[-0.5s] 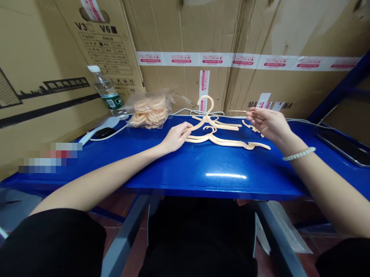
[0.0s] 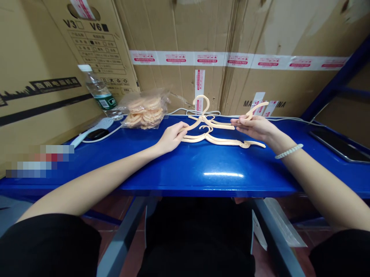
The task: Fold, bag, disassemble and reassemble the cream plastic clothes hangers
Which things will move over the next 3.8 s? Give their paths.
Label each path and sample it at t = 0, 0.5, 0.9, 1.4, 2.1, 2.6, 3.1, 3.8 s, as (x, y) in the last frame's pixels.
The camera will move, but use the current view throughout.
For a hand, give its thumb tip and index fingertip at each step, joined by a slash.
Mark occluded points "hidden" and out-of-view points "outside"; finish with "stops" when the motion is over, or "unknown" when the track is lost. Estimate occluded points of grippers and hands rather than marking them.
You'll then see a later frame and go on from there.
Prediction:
cream plastic hanger: (202, 118) (204, 119) (205, 121) (205, 121) (202, 114) (206, 135) (205, 141) (205, 139)
cream hanger end piece: (252, 111) (244, 115) (240, 117) (242, 115) (259, 105) (249, 139) (248, 148) (247, 144)
left hand: (187, 131)/(189, 130) (186, 131)/(189, 129) (185, 131)/(189, 129) (186, 131)/(189, 130) (187, 128)/(186, 127) (184, 136)/(182, 139) (185, 142)/(184, 143) (185, 139)/(185, 141)
right hand: (235, 120)/(240, 119) (235, 124)/(236, 123) (233, 126)/(234, 125) (230, 123)/(235, 123) (243, 107)/(245, 107) (253, 137)/(253, 134) (251, 147)/(253, 145) (249, 145)/(249, 140)

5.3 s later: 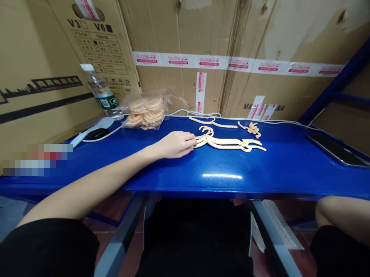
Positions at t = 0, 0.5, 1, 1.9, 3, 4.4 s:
cream plastic hanger: (213, 122) (213, 122) (213, 122) (214, 123) (221, 119) (203, 120)
left hand: (194, 147)/(192, 147) (194, 146)/(192, 146) (193, 145)/(192, 146) (181, 128)/(181, 127) (182, 127)/(183, 126) (190, 132)/(192, 133)

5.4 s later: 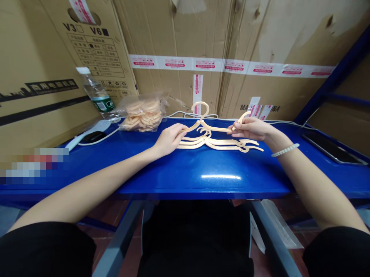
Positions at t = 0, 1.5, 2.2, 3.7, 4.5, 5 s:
cream plastic hanger: (201, 122) (202, 121) (202, 123) (198, 117) (205, 139) (206, 139)
cream hanger end piece: (242, 119) (236, 123) (236, 123) (248, 115) (246, 144) (246, 143)
left hand: (185, 132)/(189, 132) (184, 131)/(187, 131) (184, 132)/(188, 132) (186, 131)/(185, 131) (184, 150)/(181, 152) (187, 150)/(186, 142)
right hand: (229, 126)/(233, 126) (228, 129)/(233, 127) (228, 130)/(232, 128) (248, 105)/(247, 109) (252, 152)/(253, 149) (230, 142)/(228, 133)

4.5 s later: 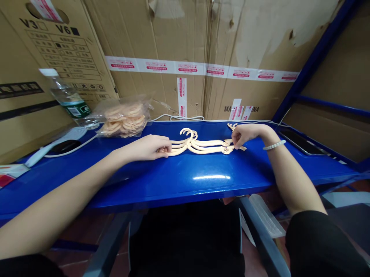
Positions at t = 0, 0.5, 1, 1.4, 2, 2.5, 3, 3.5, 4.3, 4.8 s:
cream plastic hanger: (190, 148) (190, 148) (190, 148) (190, 148) (191, 146) (196, 134) stops
cream plastic hanger: (191, 141) (191, 141) (194, 140) (194, 140) (194, 140) (197, 129) stops
cream plastic hanger: (191, 145) (191, 145) (191, 145) (191, 145) (192, 143) (196, 132) stops
cream hanger end piece: (230, 151) (230, 151) (230, 151) (230, 151) (237, 149) (234, 142) (233, 138) (233, 138) (233, 138) hidden
cream hanger end piece: (230, 142) (229, 142) (229, 142) (229, 142) (232, 141) (231, 135) (230, 131) hidden hidden hidden
cream hanger end piece: hidden hidden hidden hidden hidden hidden hidden (221, 125) (223, 121) (182, 132)
left hand: (170, 153)/(167, 155) (173, 152)/(172, 145) (173, 148)/(176, 141) (174, 148)/(176, 140) (175, 148)/(178, 140) (182, 137)/(182, 130) (174, 142)/(179, 137) (163, 138)/(168, 136) (176, 154)/(179, 160) (184, 149)/(185, 128)
right hand: (236, 150)/(237, 147) (215, 142)/(213, 133) (225, 125)/(228, 124) (228, 129)/(226, 130) (197, 146)/(202, 133) (199, 135)/(202, 129) (227, 124)/(223, 123) (234, 128)/(226, 130) (231, 126)/(224, 124) (202, 141)/(192, 136)

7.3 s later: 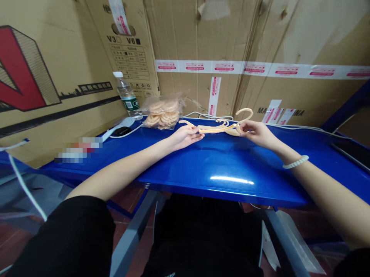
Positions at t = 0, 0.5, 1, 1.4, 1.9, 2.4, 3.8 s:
cream plastic hanger: (237, 125) (235, 127) (230, 127) (235, 117) (226, 138) stops
cream hanger end piece: (191, 125) (190, 125) (187, 125) (187, 121) (186, 144) stops
left hand: (200, 131)/(194, 130) (198, 133)/(193, 130) (194, 134)/(191, 129) (197, 127)/(195, 125) (219, 172)/(223, 173) (217, 166)/(220, 161) (185, 145)/(180, 142)
right hand: (236, 134)/(240, 132) (238, 132)/(237, 130) (233, 135)/(234, 133) (236, 127)/(239, 123) (232, 145)/(233, 148) (233, 146)/(231, 146) (273, 153)/(275, 150)

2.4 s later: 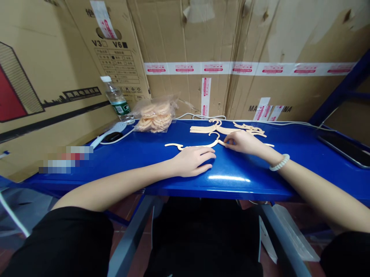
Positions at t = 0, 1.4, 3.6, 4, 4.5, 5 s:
cream hanger end piece: (242, 126) (242, 126) (244, 126) (239, 117) (204, 141) (201, 145)
left hand: (211, 165)/(215, 160) (178, 146)/(174, 144) (181, 123)/(180, 134) (183, 127)/(183, 127) (202, 143)/(202, 139) (202, 137)/(197, 137)
right hand: (227, 144)/(225, 145) (265, 149)/(267, 146) (257, 130)/(249, 130) (247, 126)/(240, 121) (223, 145)/(212, 136) (211, 153)/(205, 147)

